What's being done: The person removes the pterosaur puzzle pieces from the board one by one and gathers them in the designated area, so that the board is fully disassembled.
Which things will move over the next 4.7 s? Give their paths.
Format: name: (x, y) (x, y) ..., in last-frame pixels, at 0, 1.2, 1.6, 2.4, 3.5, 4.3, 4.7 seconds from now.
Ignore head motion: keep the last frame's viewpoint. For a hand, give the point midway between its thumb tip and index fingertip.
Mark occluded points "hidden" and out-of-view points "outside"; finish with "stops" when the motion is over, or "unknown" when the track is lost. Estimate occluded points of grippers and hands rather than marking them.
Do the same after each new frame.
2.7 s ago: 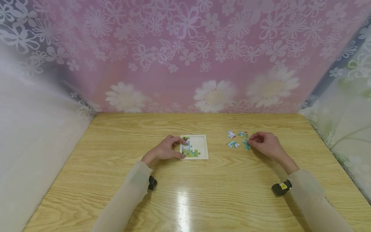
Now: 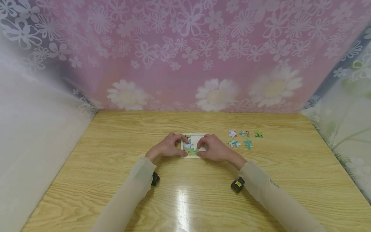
green and turquoise puzzle piece: (195, 152) (194, 151) (195, 150) (216, 143) (249, 144) (261, 146) (262, 145)
right hand: (202, 152) (200, 152) (201, 150) (222, 142) (256, 141) (268, 143) (267, 142)

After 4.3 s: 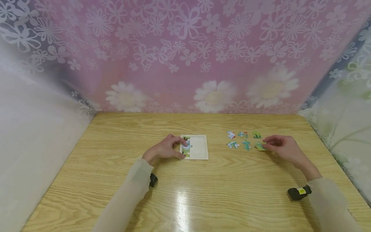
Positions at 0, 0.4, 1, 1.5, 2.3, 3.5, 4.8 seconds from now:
left hand: (190, 152) (190, 152) (190, 151) (187, 142) stops
right hand: (266, 144) (265, 143) (264, 143) (251, 139) (219, 137) (193, 143) (193, 138)

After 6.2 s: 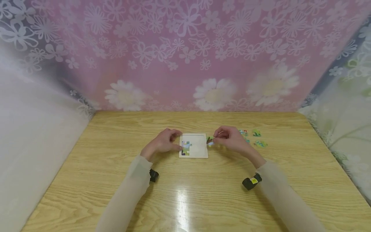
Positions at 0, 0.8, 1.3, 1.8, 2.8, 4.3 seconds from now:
brown, green and white puzzle piece: (210, 141) (233, 151) (235, 153) (235, 154) hidden (235, 154)
right hand: (217, 139) (240, 148) (241, 150) (240, 149) (212, 143) (192, 144)

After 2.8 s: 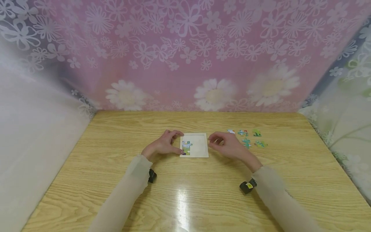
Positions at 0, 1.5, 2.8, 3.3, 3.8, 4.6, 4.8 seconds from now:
pale blue puzzle piece: (187, 145) (187, 145) (187, 142) (196, 141) (210, 141) (234, 147) (239, 149)
right hand: (212, 143) (192, 144) (193, 141) (202, 139) (217, 140) (242, 145) (247, 147)

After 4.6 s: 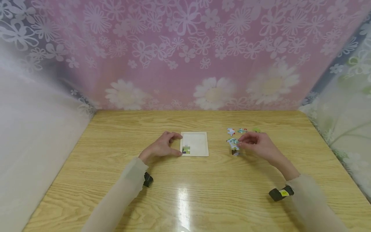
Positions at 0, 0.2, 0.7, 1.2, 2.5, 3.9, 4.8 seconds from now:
pale blue puzzle piece: (234, 145) (239, 148) (247, 152) (249, 153) hidden (250, 153) (250, 153)
right hand: (242, 143) (247, 145) (254, 149) (254, 149) (230, 143) (195, 144) (193, 149)

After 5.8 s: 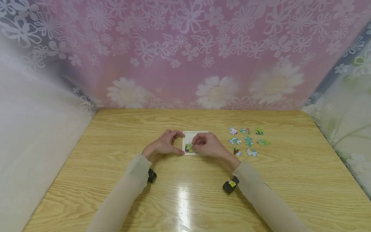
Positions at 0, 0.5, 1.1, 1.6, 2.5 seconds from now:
green puzzle piece with dark corner: (190, 148) (199, 145) (219, 143) (234, 143) (262, 151)
right hand: (196, 146) (206, 143) (226, 141) (241, 141) (268, 148)

